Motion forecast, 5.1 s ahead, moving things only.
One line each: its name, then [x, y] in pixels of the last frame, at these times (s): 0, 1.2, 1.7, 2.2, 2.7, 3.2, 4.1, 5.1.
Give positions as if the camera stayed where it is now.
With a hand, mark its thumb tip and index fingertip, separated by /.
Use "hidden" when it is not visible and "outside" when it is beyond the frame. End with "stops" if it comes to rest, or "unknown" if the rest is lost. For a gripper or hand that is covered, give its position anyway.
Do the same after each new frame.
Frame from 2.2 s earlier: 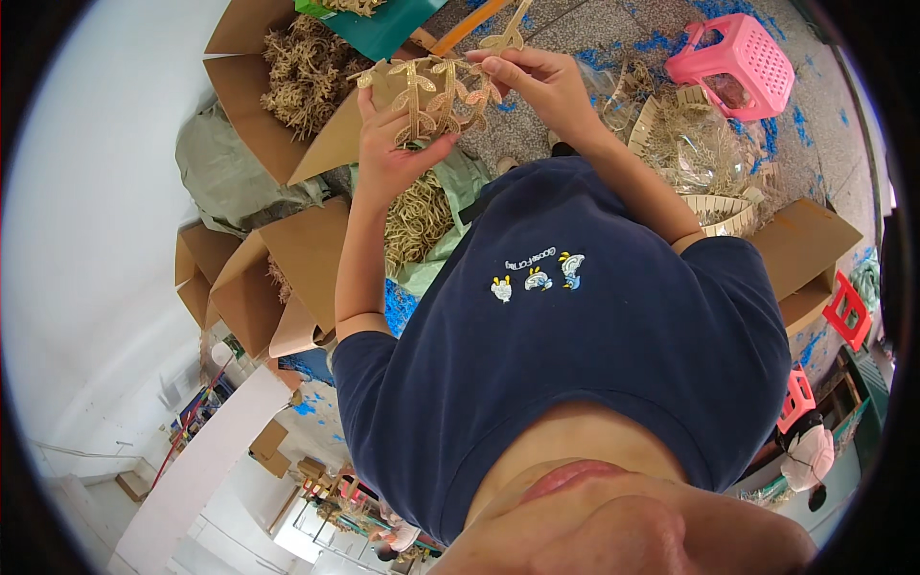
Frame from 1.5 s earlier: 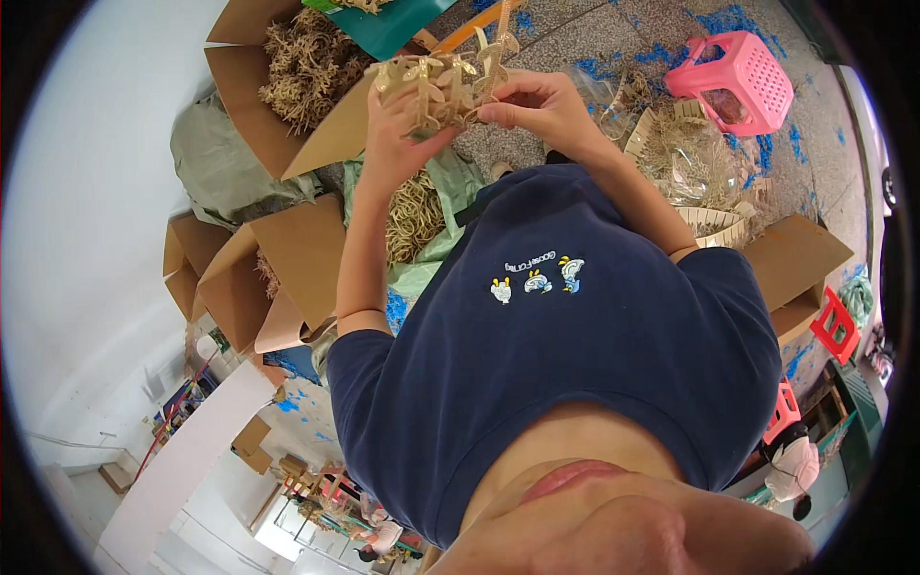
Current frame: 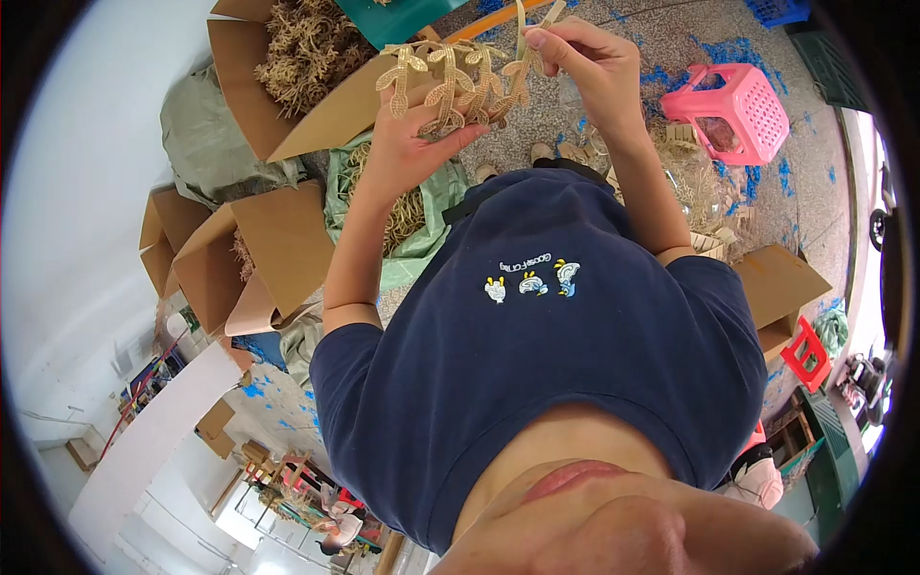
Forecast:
gold leaf ribbon bundle: [450, 86] outside hidden hidden hidden hidden hidden hidden
left hand: [481, 134]/[472, 105] outside unknown
right hand: [537, 40]/[530, 39] outside unknown

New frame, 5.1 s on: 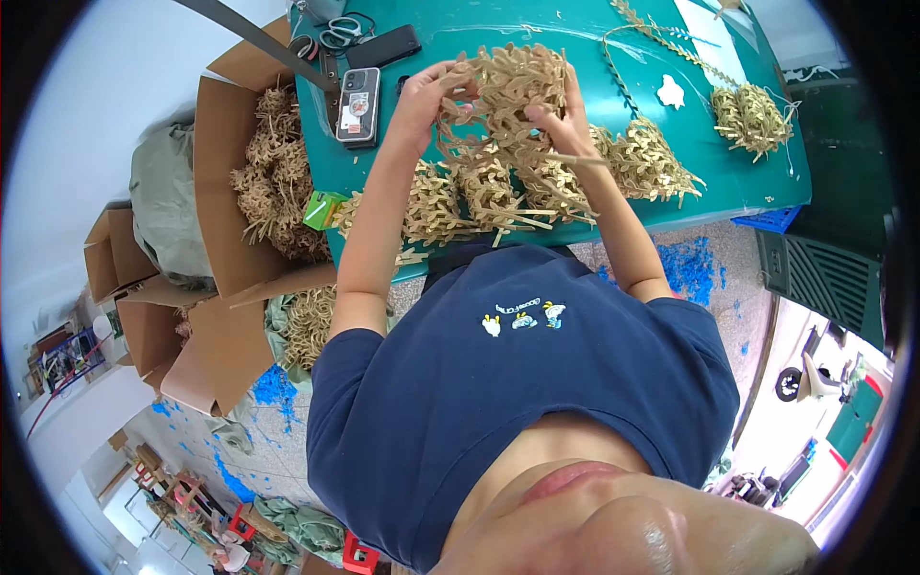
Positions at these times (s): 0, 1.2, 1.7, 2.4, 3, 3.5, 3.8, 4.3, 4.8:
gold leaf ribbon bundle: [482, 101] [487, 111] [497, 87] [501, 77] [505, 73] [515, 83] [499, 103] [497, 122] [465, 124]
gold leaf ribbon bundle: [517, 92] [503, 101] [506, 75] [508, 69] [502, 67] [504, 81] [487, 101] [484, 116] [452, 105]
left hand: [461, 71]/[467, 70] [468, 65]/[485, 62] [473, 76]/[447, 59] [510, 125]/[470, 75] [472, 66]/[494, 68] [453, 76]/[478, 87] [443, 62]/[481, 68] [451, 59]/[517, 79] [441, 114]/[471, 108]
right hand: [524, 107]/[539, 59] [512, 109]/[522, 66] [522, 76]/[538, 53] [516, 82]/[562, 41] [523, 68]/[559, 36] [526, 98]/[546, 61] [511, 127]/[538, 77] [501, 146]/[520, 87] [538, 112]/[523, 98]

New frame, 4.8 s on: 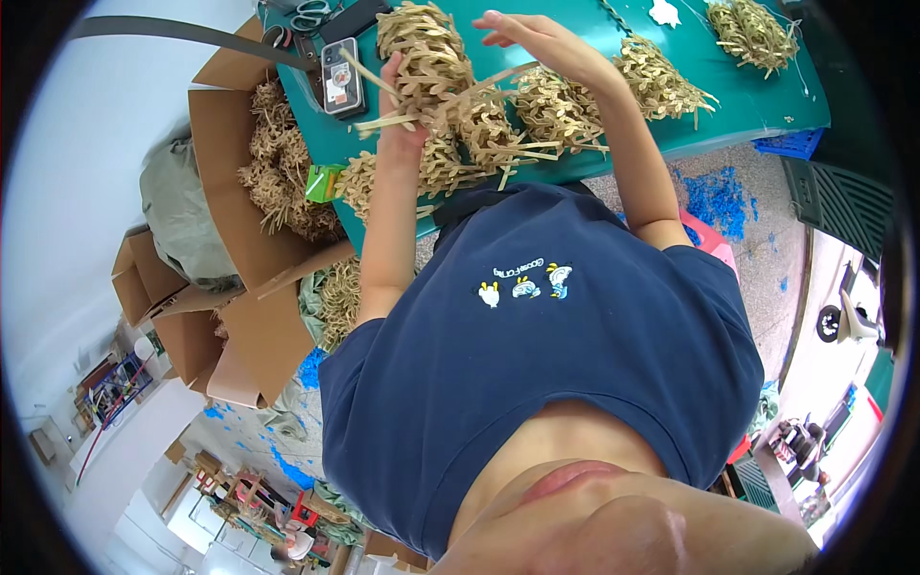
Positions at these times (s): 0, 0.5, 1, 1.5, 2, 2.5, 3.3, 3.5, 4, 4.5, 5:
gold leaf ribbon bundle: [425, 60] [412, 97] [430, 105] hidden hidden hidden hidden hidden hidden hidden hidden
gold leaf ribbon bundle: [431, 55] [418, 91] [437, 101] hidden hidden hidden hidden hidden hidden hidden hidden
gold leaf ribbon bundle: [359, 184] [359, 184] [359, 184] [359, 184] [374, 193] [355, 228] hidden hidden hidden hidden hidden
gold leaf ribbon bundle: [438, 161] [438, 161] [438, 161] [438, 161] [438, 161] [438, 161] [438, 161] [438, 161] [367, 68] outside outside
gold leaf ribbon bundle: [487, 126] [487, 126] [487, 126] [487, 126] [487, 126] [487, 126] [487, 126] [487, 126] [456, 24] outside outside
left hand: [396, 56]/[429, 44] [377, 82]/[405, 71] [391, 89]/[383, 67] [356, 152]/[341, 142] [381, 198]/[353, 203] [346, 225]/[342, 223] outside/[395, 1] [417, 113]/[374, 112] [400, 60]/[339, 58] outside [574, 97]/[513, 68]
right hand: [489, 26]/[480, 22] [492, 95]/[479, 105] [507, 105]/[498, 95] [531, 110]/[528, 92] outside outside outside [498, 51]/[512, 23] [476, 1]/outside outside [645, 57]/[649, 20]

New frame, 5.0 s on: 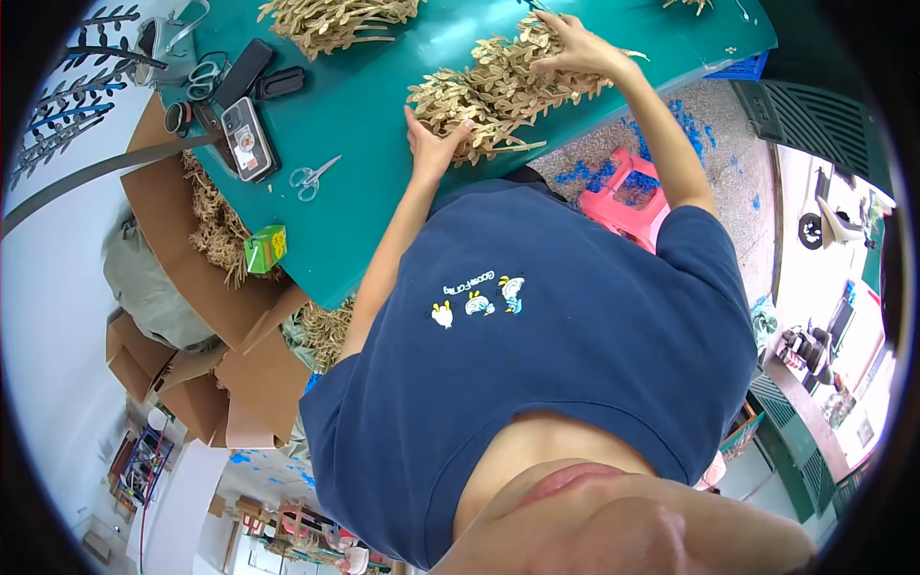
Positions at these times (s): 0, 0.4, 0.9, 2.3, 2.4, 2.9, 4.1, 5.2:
gold leaf ribbon bundle: [460, 112] [452, 111] [440, 121] [364, 71] [370, 72] stops
gold leaf ribbon bundle: [512, 79] [525, 66] [522, 91] [428, 44] [436, 44] [445, 43] stops
gold leaf ribbon bundle: [561, 62] [561, 62] [561, 62] [466, 47] [474, 50] [486, 50] stops
left hand: [468, 125]/[399, 106] [476, 124]/[409, 106] [425, 120]/[419, 109] [299, 77]/[340, 60] [299, 90]/[332, 83] [371, 160]/[345, 164] [421, 166]/[376, 176] [451, 245]/[409, 245]
right hand: [542, 56]/[542, 5] [541, 73]/[544, 14] [515, 63]/[527, 18] [457, 22]/[461, 4] [488, 7]/[481, 1] [527, 8]/[516, 3] outside [486, 36]/outside

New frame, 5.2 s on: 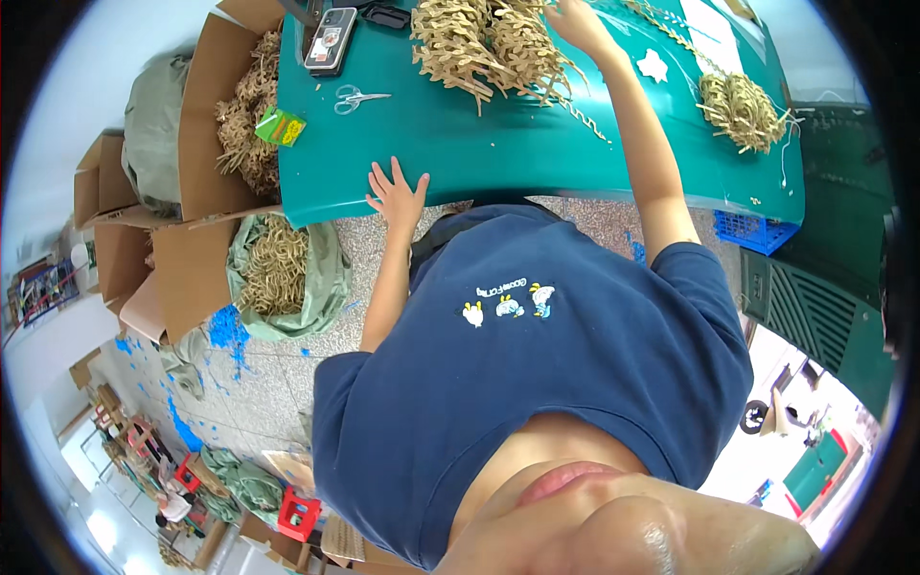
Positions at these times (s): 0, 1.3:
left hand: [427, 179]/[392, 160] [397, 147]/[374, 127]
right hand: [554, 13]/outside [514, 223]/[517, 216]

